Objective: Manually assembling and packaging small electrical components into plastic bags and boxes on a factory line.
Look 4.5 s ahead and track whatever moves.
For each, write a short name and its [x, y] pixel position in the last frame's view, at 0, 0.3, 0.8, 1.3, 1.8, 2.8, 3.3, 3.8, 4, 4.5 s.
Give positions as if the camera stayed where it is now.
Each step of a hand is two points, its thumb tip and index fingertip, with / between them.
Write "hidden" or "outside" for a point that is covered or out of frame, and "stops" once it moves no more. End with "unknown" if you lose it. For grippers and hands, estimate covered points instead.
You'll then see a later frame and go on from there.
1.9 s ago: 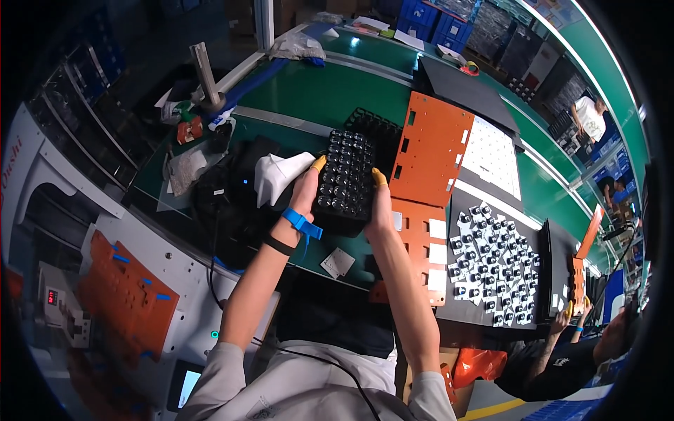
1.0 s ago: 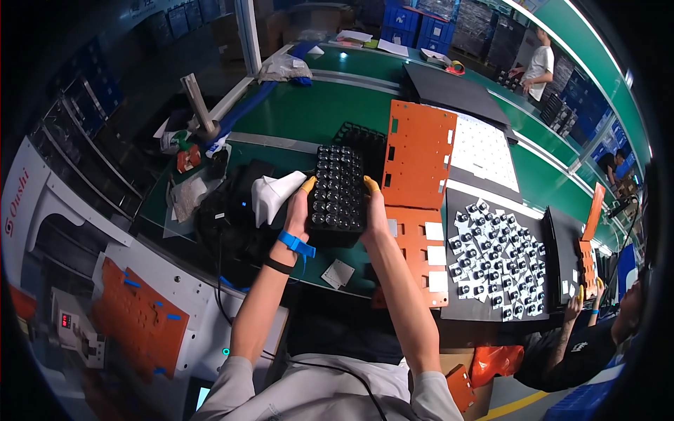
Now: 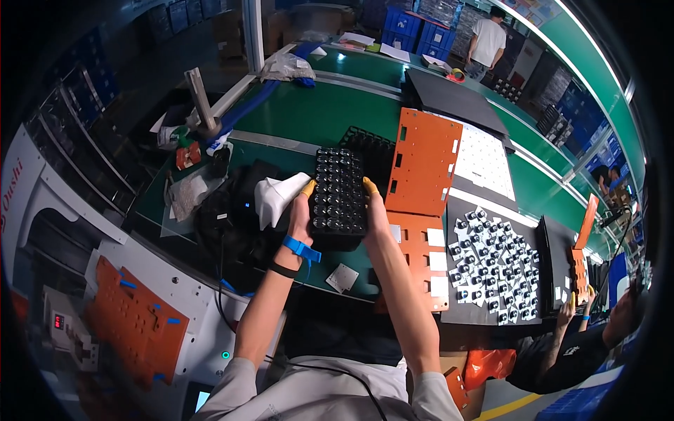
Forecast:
stack of black lens trays: [338, 196] [335, 195] [347, 191] [398, 210] [463, 264] [545, 303] [544, 301] [539, 293] [542, 293] [533, 297]
left hand: [305, 187]/[318, 181] [305, 184]/[321, 180] [309, 174]/[330, 173] [348, 187]/[372, 184] [416, 226]/[438, 225] [528, 270]/[533, 281] [527, 264]/[533, 280] [519, 257]/[527, 272] [522, 257]/[530, 273] [515, 262]/[520, 275]
right hand: [364, 179]/[346, 185] [363, 177]/[342, 182] [366, 177]/[346, 173] [422, 186]/[394, 179] [479, 233]/[452, 227] [556, 295]/[544, 287] [556, 294]/[544, 284] [546, 286]/[536, 278] [549, 285]/[539, 278] [542, 292]/[531, 283]

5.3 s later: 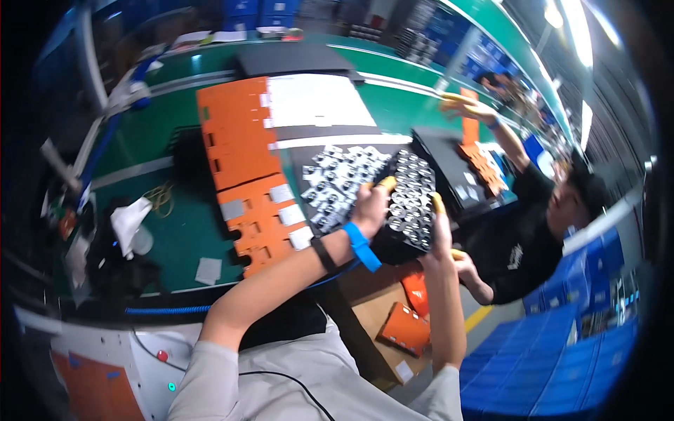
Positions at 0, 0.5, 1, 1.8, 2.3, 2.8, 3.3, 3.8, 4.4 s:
stack of black lens trays: [405, 206] [414, 222] [419, 222] [452, 194] [453, 150] stops
left hand: [382, 182]/[385, 191] [402, 196]/[412, 203] [405, 200]/[413, 203] [423, 181]/[434, 184] [355, 158]/[365, 159] [184, 259]/[183, 264] [198, 305]/[199, 302] [223, 305]/[220, 303] [190, 294]/[195, 300]
right hand: [426, 197]/[413, 189] [447, 209]/[428, 204] [451, 209]/[430, 204] [480, 185]/[465, 181] [507, 194]/[502, 188] [304, 286]/[327, 294] [301, 306]/[315, 313] [292, 305]/[302, 313] [350, 305]/[363, 294]

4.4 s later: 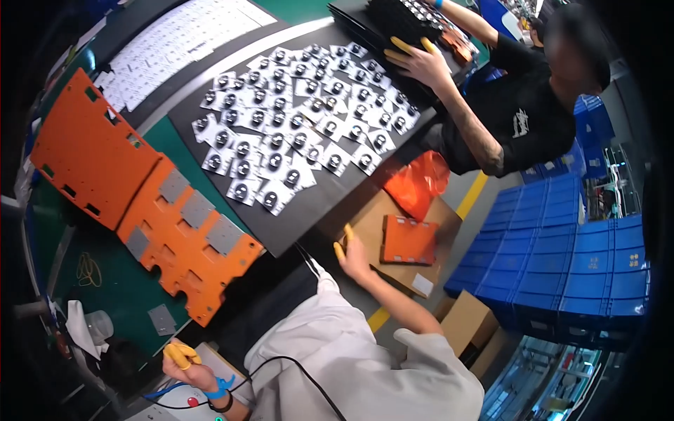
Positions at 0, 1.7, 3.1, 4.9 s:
closed orange fixture plate: [409, 240] [411, 235] [296, 298] outside
left hand: [170, 351]/[178, 349] [282, 319]/[276, 318] [272, 308]/[257, 293] outside
right hand: [339, 244]/[347, 226] [421, 245]/[413, 243] [340, 288]/[330, 279] outside

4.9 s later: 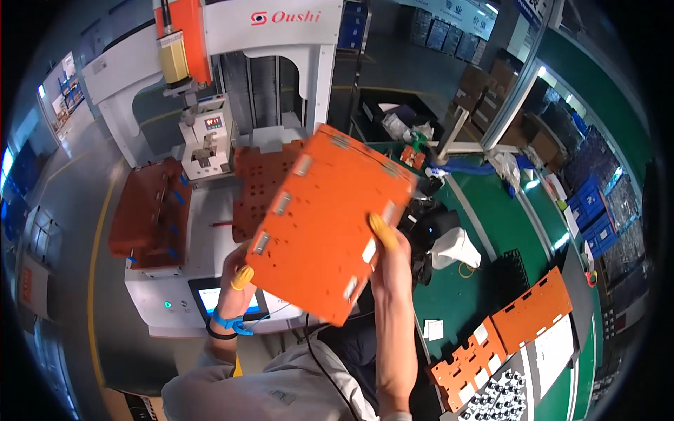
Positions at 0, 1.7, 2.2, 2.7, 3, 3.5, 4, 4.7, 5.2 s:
closed orange fixture plate: [330, 223] [184, 232] hidden hidden hidden [174, 237] [174, 237] hidden hidden
red plastic bag: outside outside outside outside outside outside [395, 209] [459, 178] [460, 163]
left hand: [245, 261]/[258, 240] [255, 226]/[240, 207] [362, 416]/[367, 415] [389, 417]/[395, 413] outside outside [382, 199]/[376, 172] [457, 177]/[446, 170] [446, 114]/[460, 129]
right hand: [375, 222]/[365, 219] [400, 329]/[392, 314] outside outside outside outside outside/[423, 415] outside outside

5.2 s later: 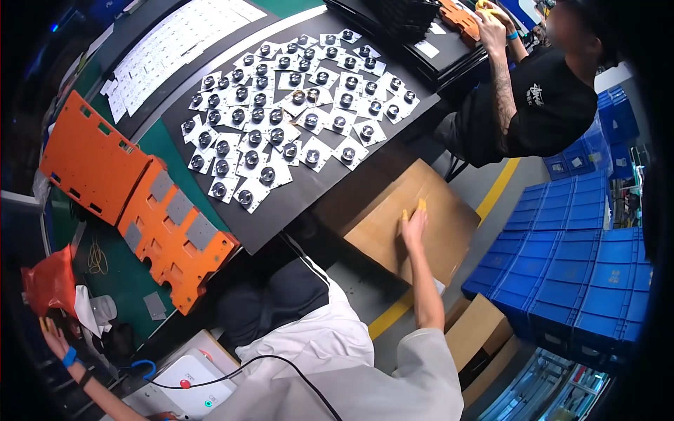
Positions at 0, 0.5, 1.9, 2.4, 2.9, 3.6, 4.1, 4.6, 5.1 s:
red plastic bag: [51, 284] [54, 271] stops
cardboard box: [409, 226] [412, 222] [396, 241] [402, 243] [417, 228] [420, 220] [429, 212] [417, 216] [418, 220]
clear bubble wrap: hidden hidden [434, 211] [434, 211] [434, 211] [434, 211] [420, 189] [425, 170] [407, 201]
white foam sheet: hidden hidden [438, 245] [438, 245] [438, 245] [443, 243] [453, 188] stops
right hand: [401, 211]/[415, 201] [419, 217]/[431, 217] [384, 240]/[380, 234] [386, 243]/[382, 234] [364, 235]/[366, 222] [420, 232]/[443, 243] [390, 207]/[392, 206] [407, 215]/[416, 218] [385, 237]/[391, 238]

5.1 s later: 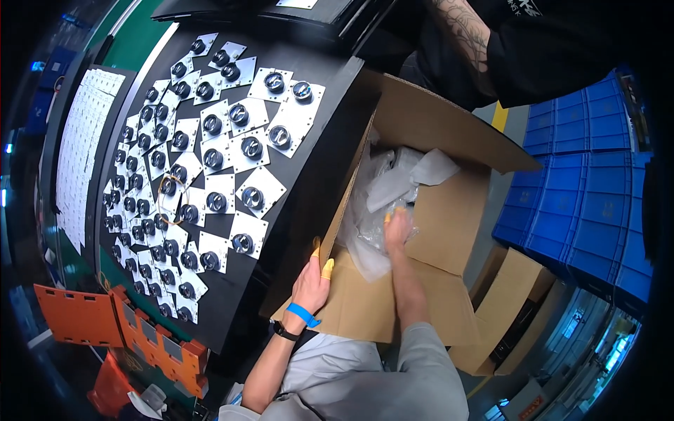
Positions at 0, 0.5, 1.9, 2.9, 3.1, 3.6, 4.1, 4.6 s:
clear bubble wrap: [377, 208] [368, 214] [368, 214] [368, 214] [364, 227] [363, 219] stops
white foam sheet: [434, 167] [434, 167] [451, 151] [388, 195] [385, 208] [374, 197] [385, 216] [381, 217]
right hand: [387, 217]/[394, 215] [402, 239]/[402, 230] [424, 161]/[430, 165] [400, 203]/[405, 194] [380, 239]/[382, 235] [369, 203]/[373, 208] [392, 223]/[394, 222] [400, 208]/[406, 204]

